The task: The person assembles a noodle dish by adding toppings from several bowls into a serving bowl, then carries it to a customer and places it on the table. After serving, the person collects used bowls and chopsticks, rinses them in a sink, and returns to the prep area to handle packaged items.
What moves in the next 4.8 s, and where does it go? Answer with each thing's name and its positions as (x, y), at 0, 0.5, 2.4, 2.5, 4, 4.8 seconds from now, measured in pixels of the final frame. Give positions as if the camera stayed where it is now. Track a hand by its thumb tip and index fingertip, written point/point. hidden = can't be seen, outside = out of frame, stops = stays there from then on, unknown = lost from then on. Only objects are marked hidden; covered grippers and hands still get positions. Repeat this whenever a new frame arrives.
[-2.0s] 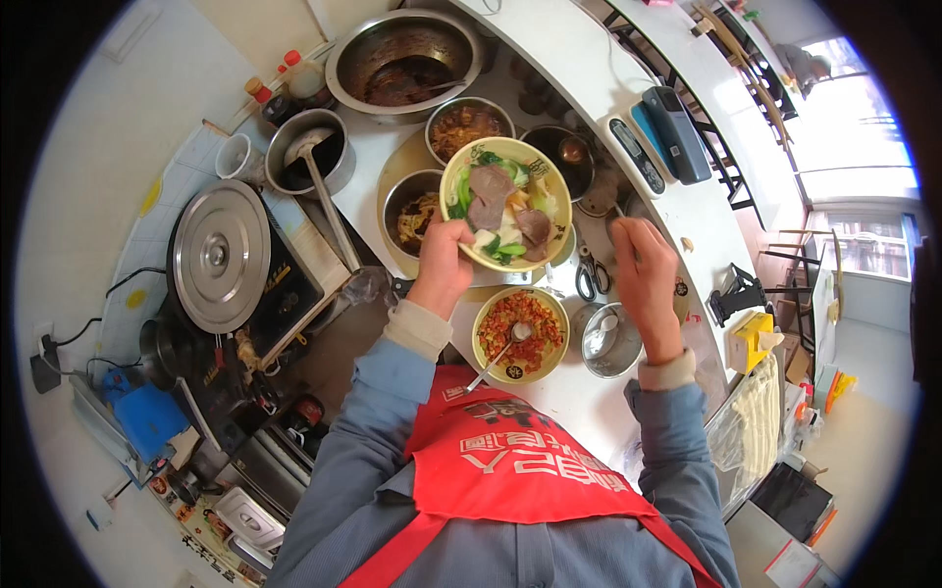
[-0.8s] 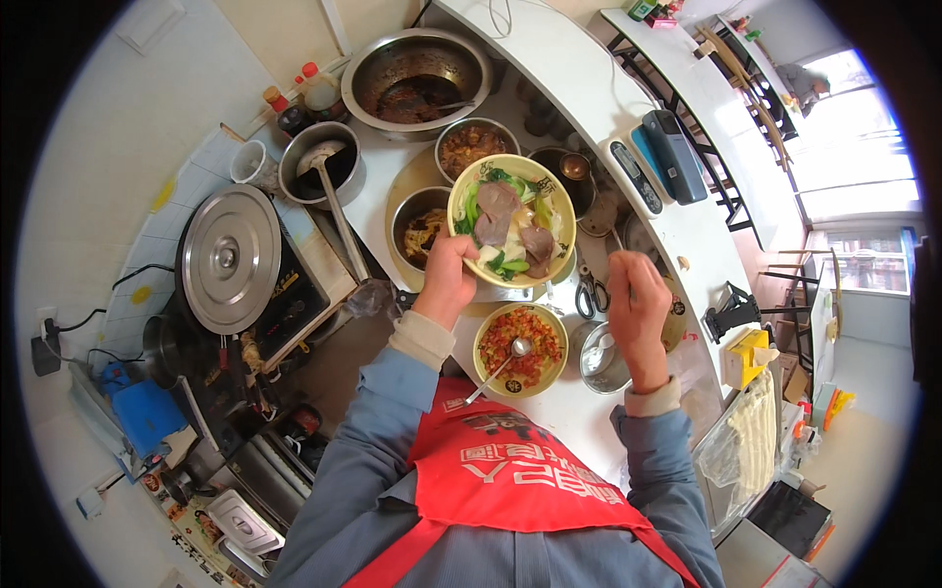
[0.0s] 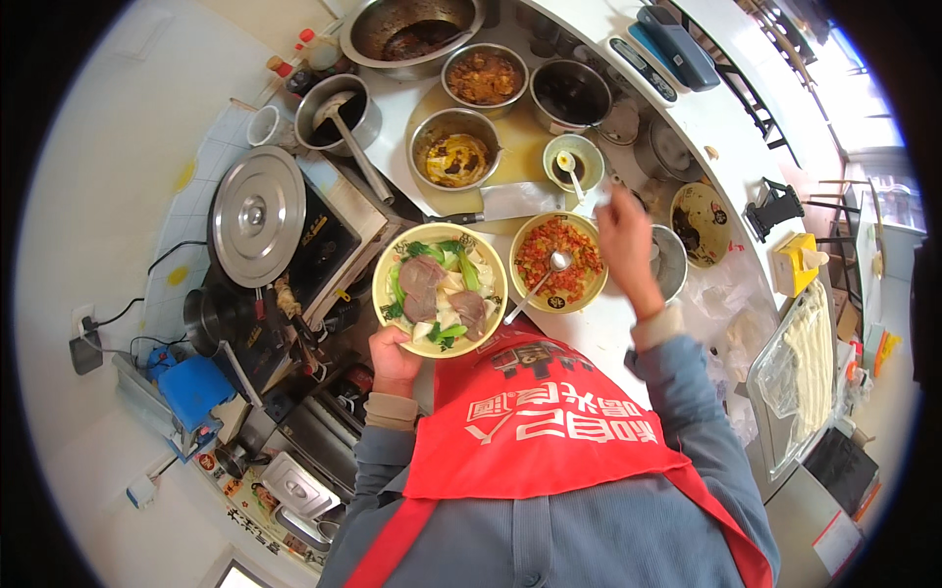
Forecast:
yellow bowl of noodles with beef and greens: (440, 290) (445, 315) (484, 309) (482, 311) (503, 290) (408, 239)
long metal spoon: (539, 285) (555, 287) (595, 267) (592, 268) (599, 285) (554, 146)
left hand: (400, 334)/(409, 291) (408, 358)/(414, 320) (445, 340)/(457, 304) (442, 341)/(453, 306) (457, 317)/(472, 283) (353, 291)/(367, 237)
right hand: (600, 208)/(602, 193) (538, 309)/(534, 308) (612, 303)/(609, 299) (606, 301)/(603, 297) (621, 330)/(616, 335) (585, 179)/(583, 178)

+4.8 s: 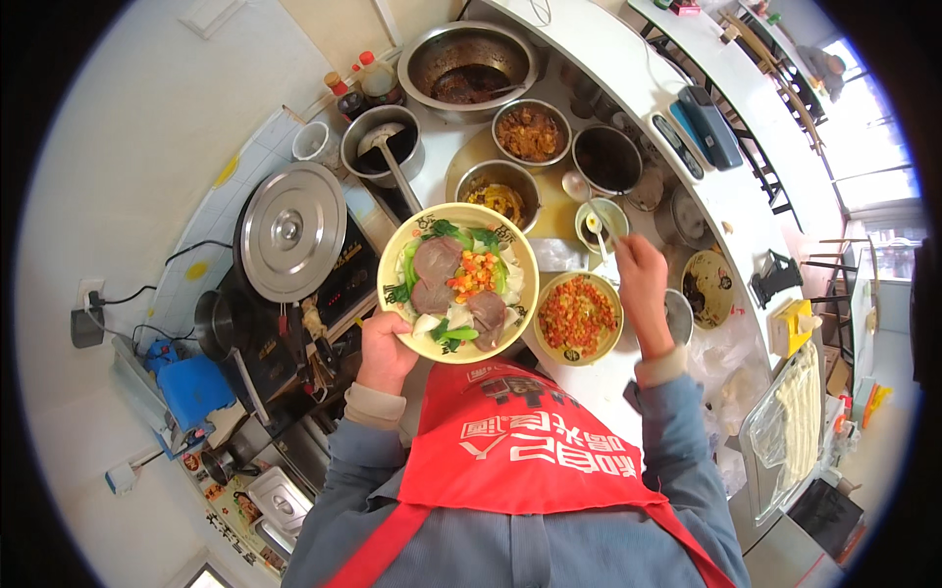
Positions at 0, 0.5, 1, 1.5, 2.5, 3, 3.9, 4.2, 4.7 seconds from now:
yellow bowl of noodles with beef and greens: (458, 282) (385, 226) (390, 200) (394, 199) (404, 197) (404, 194) (421, 170) (413, 184) hidden
long metal spoon: (593, 210) (542, 138) (543, 140) (534, 147) (545, 151) (556, 146) (548, 149) (543, 157) (540, 156)
left hand: (401, 325)/(416, 274) (335, 267)/(348, 224) (337, 237)/(352, 202) (343, 234)/(357, 199) (353, 231)/(366, 199) (352, 232)/(364, 199) (364, 209)/(380, 183) (361, 219)/(374, 189) unknown
right hand: (621, 246)/(619, 245) (566, 166)/(566, 162) (559, 173)/(559, 168) (551, 168)/(550, 170) (558, 160)/(557, 165) (569, 164)/(569, 170) (547, 162)/(546, 167) (564, 165)/(558, 171) (559, 166)/(553, 167)

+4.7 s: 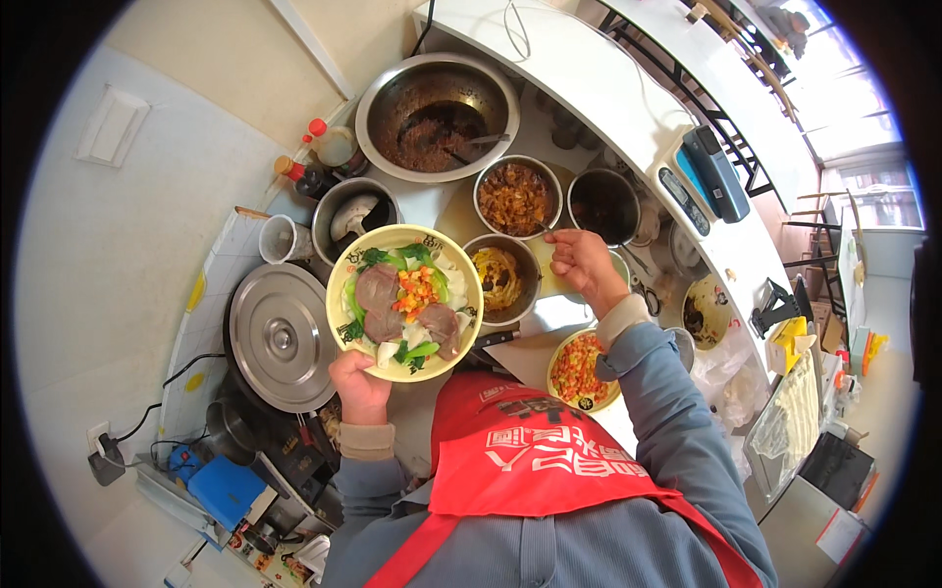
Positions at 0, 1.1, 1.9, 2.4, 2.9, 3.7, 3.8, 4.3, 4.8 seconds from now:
yellow bowl of noodles with beef and greens: hidden (401, 305) (407, 297) (400, 298) (404, 284) (470, 259) (473, 264) (490, 272) (489, 266)
long metal spoon: (536, 226) (559, 215) (546, 219) (532, 227) (542, 227) (526, 284) (527, 286) (544, 294) (549, 298)
right hand: (558, 236)/(552, 238) (576, 232)/(578, 236) (557, 232)/(556, 239) (547, 237)/(542, 243) (561, 243)/(558, 250) (555, 294)/(561, 305) (555, 297)/(557, 311) (589, 331)/(593, 326) (590, 335)/(597, 337)

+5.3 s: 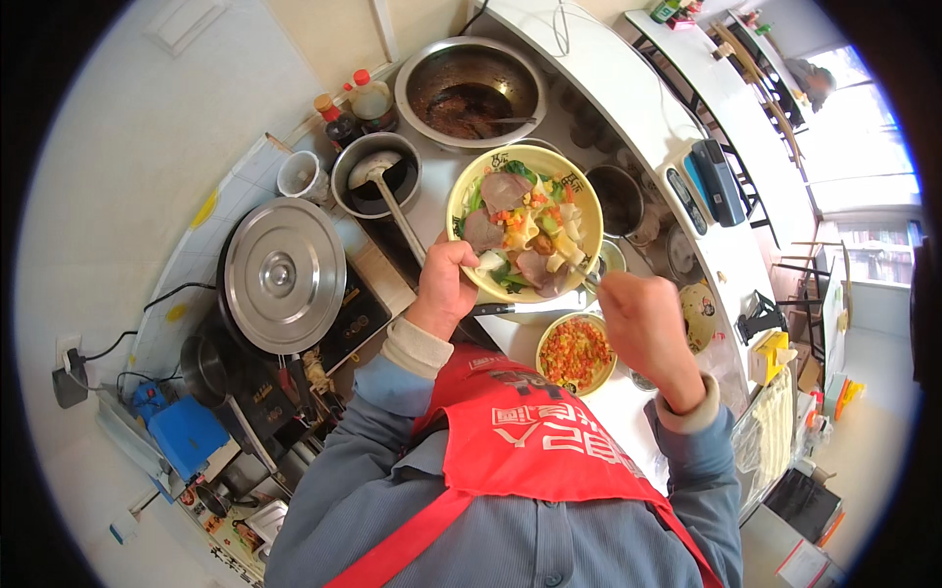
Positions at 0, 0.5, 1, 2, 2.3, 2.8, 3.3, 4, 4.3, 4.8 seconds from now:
yellow bowl of noodles with beef and greens: (524, 223) (536, 231) (530, 235) (540, 242) (546, 252) (542, 249) (562, 270) (576, 329) (492, 352) (495, 389)
long metal spoon: (581, 272) (597, 258) (579, 260) (618, 263) (599, 269) (619, 264) (618, 316) (696, 377) (623, 378) (605, 387)
left hand: (471, 258)/(487, 215) (478, 260)/(501, 223) (474, 264)/(496, 229) (487, 269)/(508, 226) (486, 277)/(509, 232) (487, 271)/(513, 237) (502, 289)/(530, 256) (514, 354)/(536, 314) (445, 404)/(457, 347) (458, 437)/(468, 382)
right hand: (613, 296)/(622, 307) (640, 286)/(651, 299) (623, 285)/(638, 295) (643, 279)/(649, 287) (623, 281)/(622, 294) (647, 302)/(649, 304) (664, 348)/(669, 353) (707, 418)/(698, 424) (629, 400)/(623, 405) (609, 419)/(607, 422)

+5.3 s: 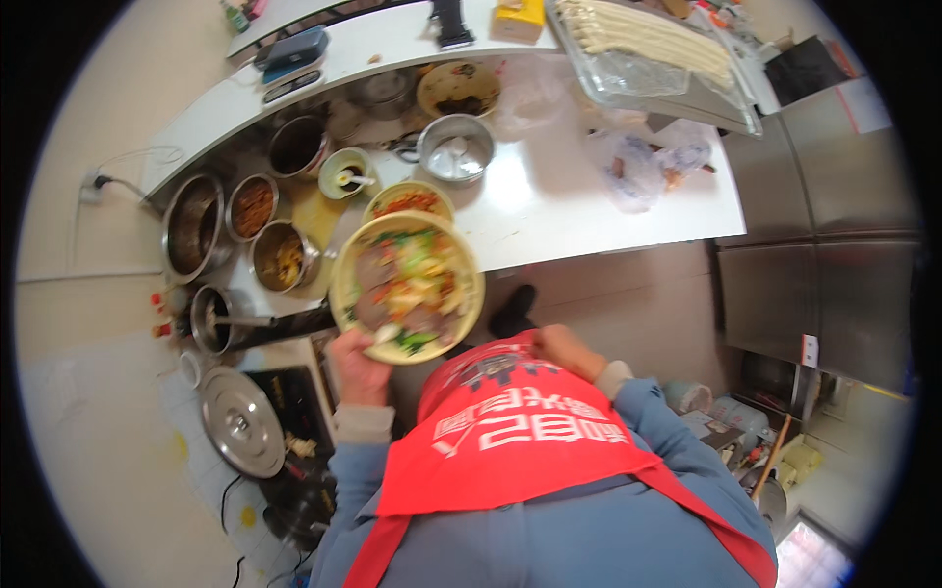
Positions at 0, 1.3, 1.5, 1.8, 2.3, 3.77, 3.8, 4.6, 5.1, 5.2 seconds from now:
yellow bowl of noodles with beef and greens: (406, 287) (773, 218) (787, 197) (798, 170) (805, 178) (828, 270) (826, 281) (790, 438) (742, 501) (724, 512)
left hand: (365, 339)/(372, 297) (763, 209)/(763, 210) (775, 192)/(777, 191) (788, 172)/(788, 168) (806, 185)/(798, 173) (838, 290)/(827, 286) (837, 300)/(826, 298) (802, 443)/(788, 451) (765, 497)/(746, 508) (749, 508)/(729, 517)
right hand: (532, 347)/(541, 348) (742, 304)/(737, 312) (726, 361)/(726, 363) (747, 348)/(746, 351) (787, 252)/(788, 256) (754, 196)/(750, 192) (755, 202)/(752, 199) (757, 336)/(763, 331) (675, 417)/(683, 411) (655, 444)/(664, 439)

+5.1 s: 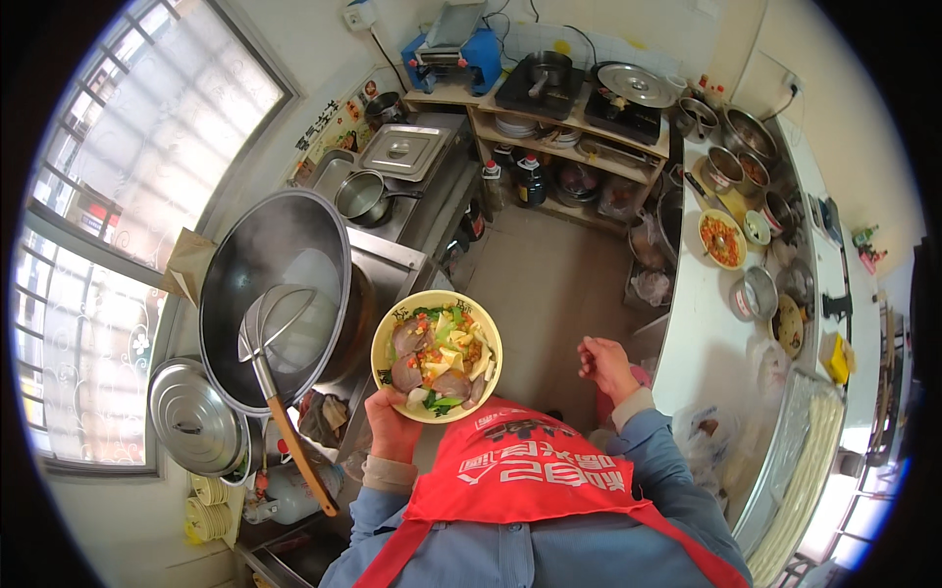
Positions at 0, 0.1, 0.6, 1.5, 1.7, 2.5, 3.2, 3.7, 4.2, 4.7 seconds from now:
yellow bowl of noodles with beef and greens: (436, 356) (441, 329) (438, 211) (444, 171) (441, 176) (442, 190) (396, 307) (388, 354) (476, 544) outside
left hand: (398, 395)/(409, 362) (404, 366)/(415, 337) (404, 240)/(414, 225) (442, 169)/(429, 175) (438, 176)/(427, 181) (427, 226)/(425, 210) (408, 339)/(397, 339) (419, 371)/(396, 375) (532, 564)/(495, 568) outside
right hand: (586, 337)/(583, 350) (575, 305)/(571, 318) (552, 207)/(549, 212) (536, 138)/(532, 138) (528, 140)/(524, 140) (513, 208)/(513, 212) (480, 176)/(480, 179) (472, 203)/(475, 208) (448, 407)/(457, 409) (337, 542)/(339, 544)

